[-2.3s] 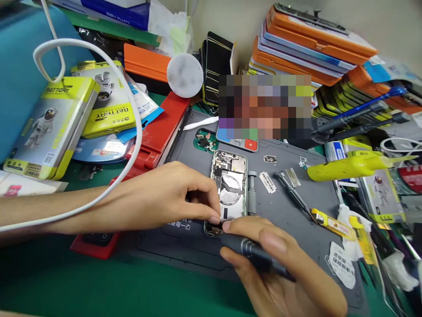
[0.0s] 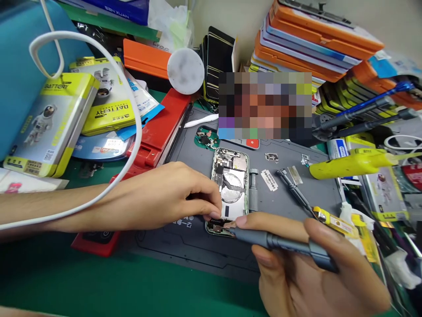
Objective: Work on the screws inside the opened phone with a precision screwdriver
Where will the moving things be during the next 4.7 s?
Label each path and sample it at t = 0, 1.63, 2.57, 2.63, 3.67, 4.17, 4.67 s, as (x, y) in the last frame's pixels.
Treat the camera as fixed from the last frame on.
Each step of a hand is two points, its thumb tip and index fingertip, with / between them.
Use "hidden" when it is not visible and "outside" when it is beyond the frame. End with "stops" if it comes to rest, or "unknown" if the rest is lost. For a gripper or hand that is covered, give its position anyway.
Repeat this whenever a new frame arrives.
gray precision screwdriver: hidden (266, 247) (310, 242) (319, 253) (316, 218) (305, 219) (302, 217)
left hand: (216, 207)/(218, 217) (213, 210)/(217, 220) (223, 225)/(226, 232) (224, 225)/(226, 230) (231, 218)/(237, 227) (232, 224)/(237, 235) (233, 223)/(239, 237)

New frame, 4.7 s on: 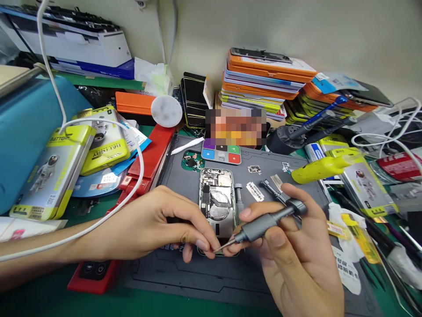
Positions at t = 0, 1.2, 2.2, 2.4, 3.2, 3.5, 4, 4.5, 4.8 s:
gray precision screwdriver: (265, 225) hidden (217, 266) (215, 268) (217, 264) (217, 262) (243, 260) (271, 257) (277, 233)
left hand: (213, 239)/(220, 252) (210, 208)/(200, 221) (210, 213)/(196, 232) (213, 218)/(196, 234) (213, 218)/(189, 234) (214, 213)/(187, 231) (207, 184)/(194, 209) (212, 216)/(207, 223) (215, 229)/(217, 242)

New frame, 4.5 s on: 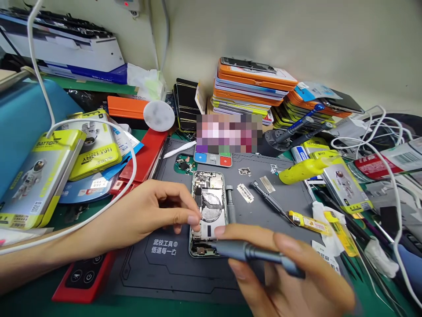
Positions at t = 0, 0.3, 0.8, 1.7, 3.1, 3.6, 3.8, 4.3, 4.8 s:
gray precision screwdriver: (254, 253) (260, 230) (252, 228) (253, 214) (250, 211) (245, 212) (248, 214) (257, 212) (248, 256)
left hand: (202, 217)/(197, 225) (205, 230)/(207, 242) (203, 230)/(206, 240) (203, 227)/(206, 232) (202, 224)/(207, 232) (203, 228)/(209, 238) (204, 230)/(208, 239) (205, 215)/(204, 228) (198, 190)/(189, 215)
right hand: (236, 256)/(268, 228) (254, 238)/(289, 196) (246, 239)/(283, 199) (253, 219)/(274, 184) (249, 213)/(265, 180) (252, 211)/(260, 180) (253, 213)/(262, 182) (268, 207)/(269, 176) (236, 262)/(272, 231)

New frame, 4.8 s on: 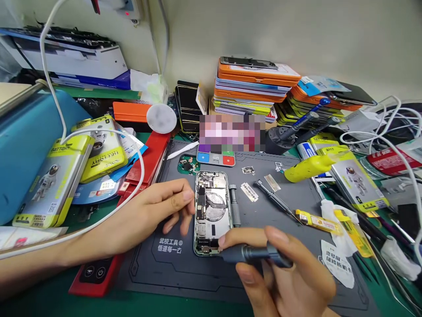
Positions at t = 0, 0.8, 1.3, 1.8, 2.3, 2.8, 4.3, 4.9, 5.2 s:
gray precision screwdriver: (251, 254) (243, 291) (250, 285) (248, 280) (245, 276) (245, 275) (223, 257) (209, 267) (206, 267)
left hand: (200, 190)/(192, 214) (213, 162)/(210, 173) (215, 141)/(211, 145) (212, 130)/(211, 135) (215, 134)/(212, 140) (215, 160)/(203, 181) (211, 208)/(188, 220) (216, 211)/(188, 224) (218, 200)/(193, 229)
right hand: (240, 260)/(273, 228) (243, 282)/(260, 290) (242, 280)/(259, 279) (241, 272)/(254, 269) (241, 270)/(258, 269) (244, 273)/(254, 261) (224, 261)/(204, 241) (221, 282)/(200, 270) (235, 294)/(198, 260)

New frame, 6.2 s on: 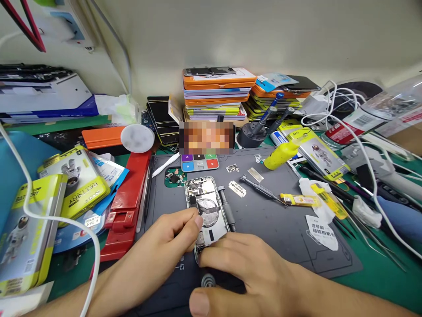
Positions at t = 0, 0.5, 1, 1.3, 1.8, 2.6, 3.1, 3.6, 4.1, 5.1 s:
gray precision screwdriver: (208, 281) (212, 268) (249, 210) (257, 203) (247, 212) (243, 208) (240, 208) (245, 205) (230, 248) (211, 261)
left hand: (207, 213)/(192, 241) (206, 212)/(193, 241) (212, 217)/(205, 244) (212, 225)/(218, 242) (217, 243)/(227, 245) (215, 241)/(228, 249) (219, 247)/(229, 254) (211, 228)/(223, 223) (201, 204)/(197, 228) (204, 210)/(201, 238)
right hand: (202, 292)/(187, 289) (216, 272)/(200, 256) (250, 225)/(269, 185) (257, 214)/(277, 173) (249, 218)/(261, 175) (248, 207)/(250, 171) (245, 207)/(245, 170) (249, 198)/(242, 163) (229, 257)/(229, 228) (231, 291)/(210, 267)

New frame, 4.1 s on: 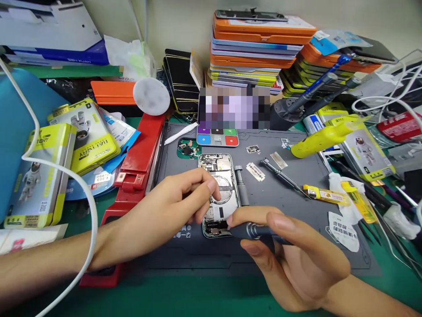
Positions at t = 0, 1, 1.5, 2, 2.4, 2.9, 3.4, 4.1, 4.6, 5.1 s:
gray precision screwdriver: (256, 232) (237, 242) (236, 244) (234, 246) (233, 248) (235, 251) (235, 251) (238, 245) (235, 244) (233, 244)
left hand: (221, 180)/(212, 204) (223, 187)/(214, 214) (225, 193)/(218, 217) (222, 180)/(213, 219) (219, 186)/(212, 220) (220, 176)/(219, 214) (220, 186)/(211, 221) (224, 185)/(219, 219) (224, 183)/(214, 221) (223, 185)/(220, 217)
right hand: (246, 239)/(273, 211) (254, 275)/(245, 251) unknown

